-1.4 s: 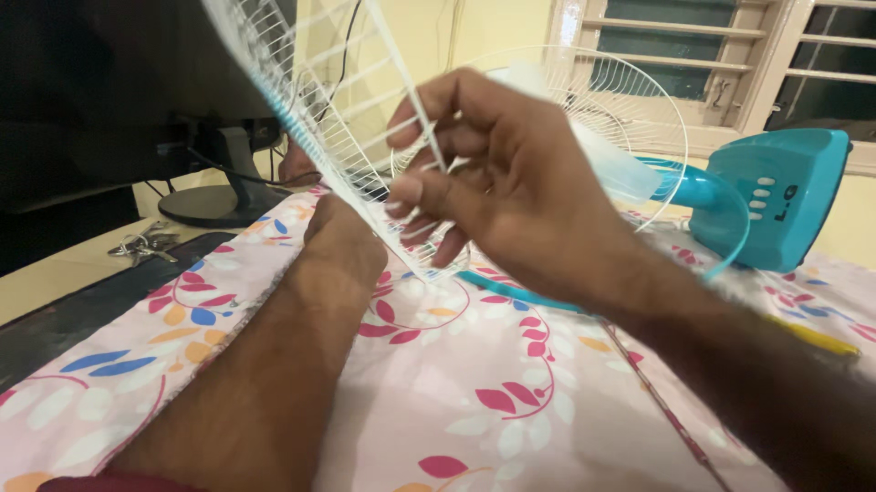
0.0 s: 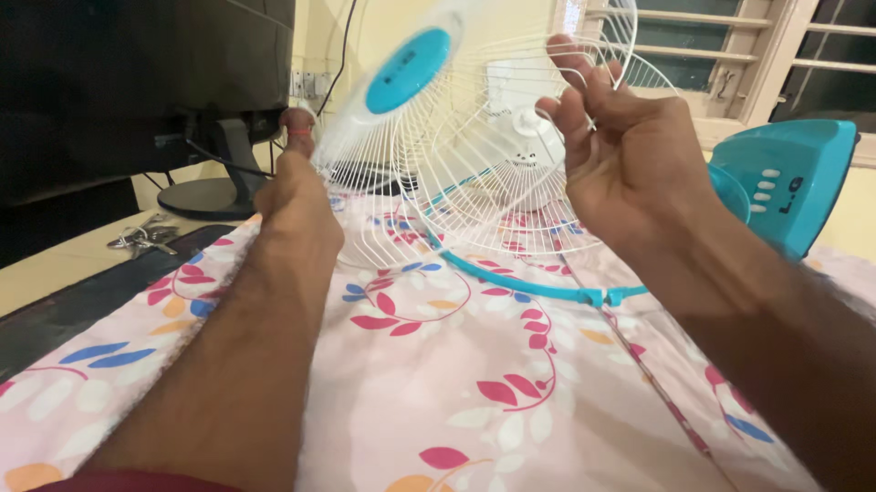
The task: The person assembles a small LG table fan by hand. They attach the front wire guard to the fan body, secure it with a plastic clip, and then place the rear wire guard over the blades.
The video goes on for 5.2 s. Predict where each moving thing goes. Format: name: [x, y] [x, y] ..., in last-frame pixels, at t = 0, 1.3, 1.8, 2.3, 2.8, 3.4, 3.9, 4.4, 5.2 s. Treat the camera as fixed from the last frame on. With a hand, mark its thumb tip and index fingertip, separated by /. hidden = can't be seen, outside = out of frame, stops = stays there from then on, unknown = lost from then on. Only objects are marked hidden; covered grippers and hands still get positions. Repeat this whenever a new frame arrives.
white wire fan guard with teal center cap: [445, 109] [410, 110] [423, 85] [418, 67] [411, 69] [372, 62] [343, 94] [376, 144] [361, 166]
teal LG table fan with white blades: [561, 150] [561, 150] [586, 150] [614, 155] [645, 161] stops
teal plastic guard ring: [575, 228] [575, 228] [575, 228] [620, 242] [662, 256] stops
left hand: [313, 147]/[301, 143] [439, 162]/[452, 88] [404, 152]/[398, 77] [402, 157]/[390, 80] [402, 156]/[383, 77] [346, 122]/[331, 58] [287, 117]/[253, 83] [335, 160]/[297, 158] [381, 171]/[299, 159]
right hand: [591, 72]/[580, 60] [607, 192]/[615, 188] [621, 224]/[608, 219] [681, 225]/[668, 234] [749, 232]/[731, 241] [748, 236]/[728, 249] [738, 239]/[727, 253] [739, 239]/[729, 254] [737, 238]/[736, 262]

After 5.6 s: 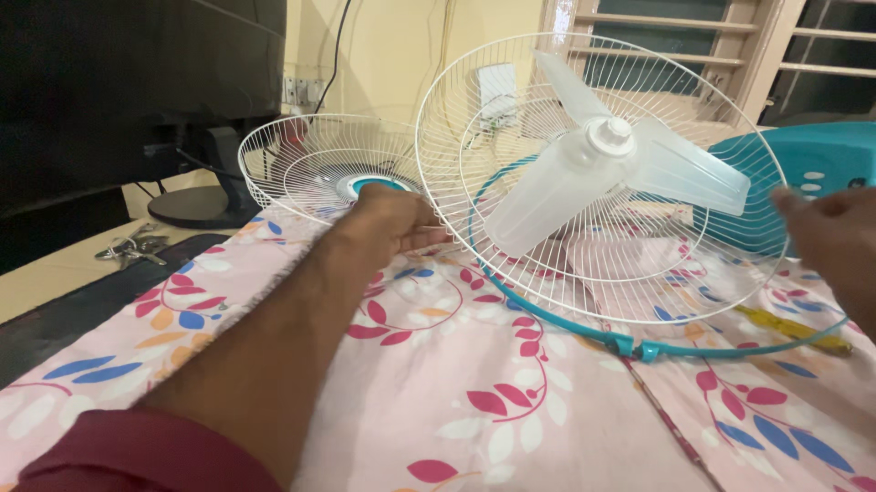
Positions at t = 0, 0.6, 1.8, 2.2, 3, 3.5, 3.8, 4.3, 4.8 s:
teal plastic guard ring: [654, 253] [636, 232] [602, 188] [601, 163] [606, 166] [607, 171] stops
left hand: [433, 208]/[441, 208] [455, 235]/[463, 242] [431, 164]/[415, 178] [429, 156]/[414, 168] [429, 165]/[414, 172] [432, 168]/[411, 175] stops
right hand: [782, 206]/[795, 242] [809, 226]/[847, 203] [781, 194]/[812, 183] [771, 187]/[797, 170] [794, 185]/[800, 176] [791, 195]/[787, 186] [788, 193]/[789, 180] [777, 216]/[778, 199] [776, 225]/[775, 202]

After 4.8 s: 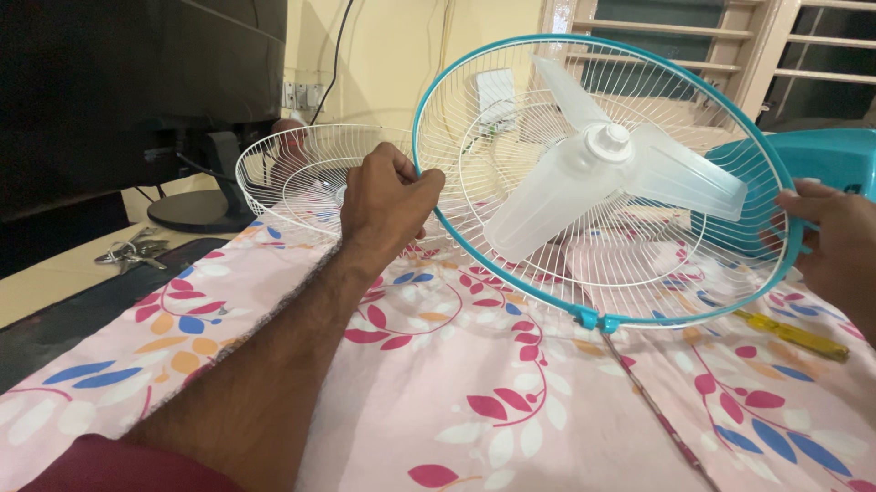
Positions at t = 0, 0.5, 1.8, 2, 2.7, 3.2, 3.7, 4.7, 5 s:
teal LG table fan with white blades: [635, 174] [635, 174] [636, 175] [636, 174] [618, 171] [602, 170] [607, 168] [614, 174] [617, 171]
teal plastic guard ring: [608, 180] [605, 181] [605, 184] [605, 184] [581, 179] [565, 176] [570, 173] stops
left hand: [435, 176]/[412, 184] [442, 200]/[412, 179] [460, 218]/[408, 182] [447, 214]/[410, 183] [417, 185]/[407, 174] [394, 190]/[379, 170] [407, 203]/[389, 191] [417, 216]/[358, 183] [453, 197]/[425, 160]
right hand: [773, 230]/[772, 206] [766, 221]/[783, 223] [723, 274]/[733, 265] [723, 260]/[748, 260] [704, 259]/[708, 260] [678, 270]/[665, 264] [695, 257]/[679, 255] [709, 214]/[756, 186] [572, 276]/[574, 257]

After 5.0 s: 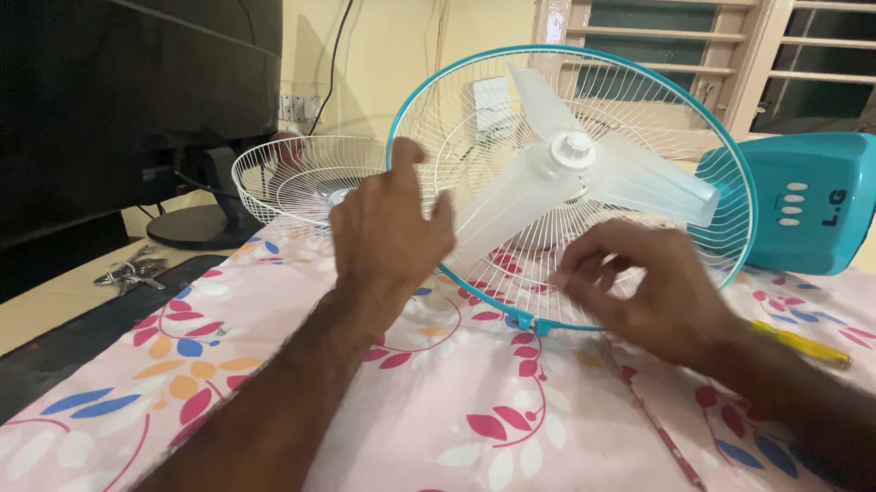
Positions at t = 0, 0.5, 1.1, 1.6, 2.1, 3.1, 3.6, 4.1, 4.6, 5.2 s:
yellow screwdriver: [791, 342] [791, 342] [791, 342] [791, 342] [791, 342] [791, 342] [791, 342] [791, 342] [791, 342] [773, 336]
left hand: [448, 211]/[420, 176] [507, 327]/[512, 308] [509, 328]/[506, 311] [507, 327]/[507, 312] [517, 332]/[507, 306] [514, 340]/[512, 313] [523, 340]/[518, 316] [532, 345]/[521, 315] stops
right hand: [570, 288]/[571, 269] [553, 344]/[555, 321] [552, 343]/[563, 335] [552, 343]/[554, 320] [553, 339]/[560, 323] [557, 340]/[559, 322] [560, 336]/[560, 323] [554, 337]/[558, 321] [561, 341]/[565, 327] [761, 365]/[774, 364]

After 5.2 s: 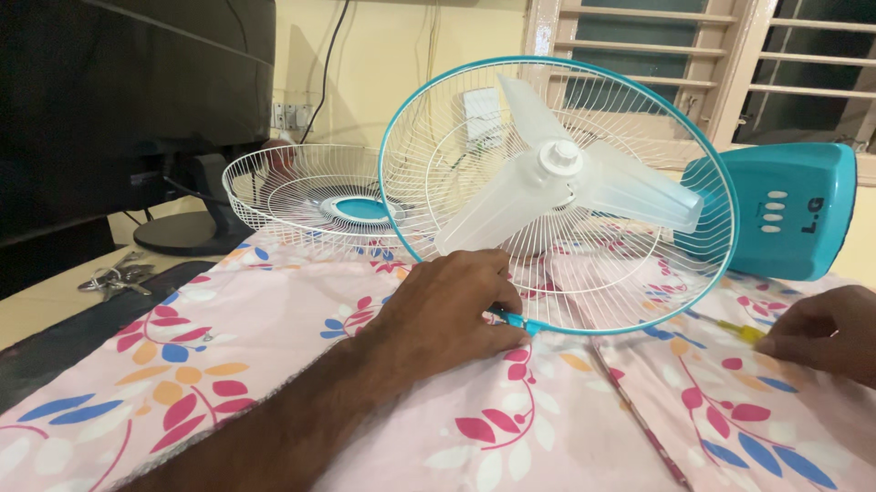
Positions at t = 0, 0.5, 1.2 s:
yellow screwdriver: [756, 336] [641, 341] [610, 357]
right hand: [746, 367]/[759, 366] [660, 353]/[661, 347] [628, 363]/[639, 360]

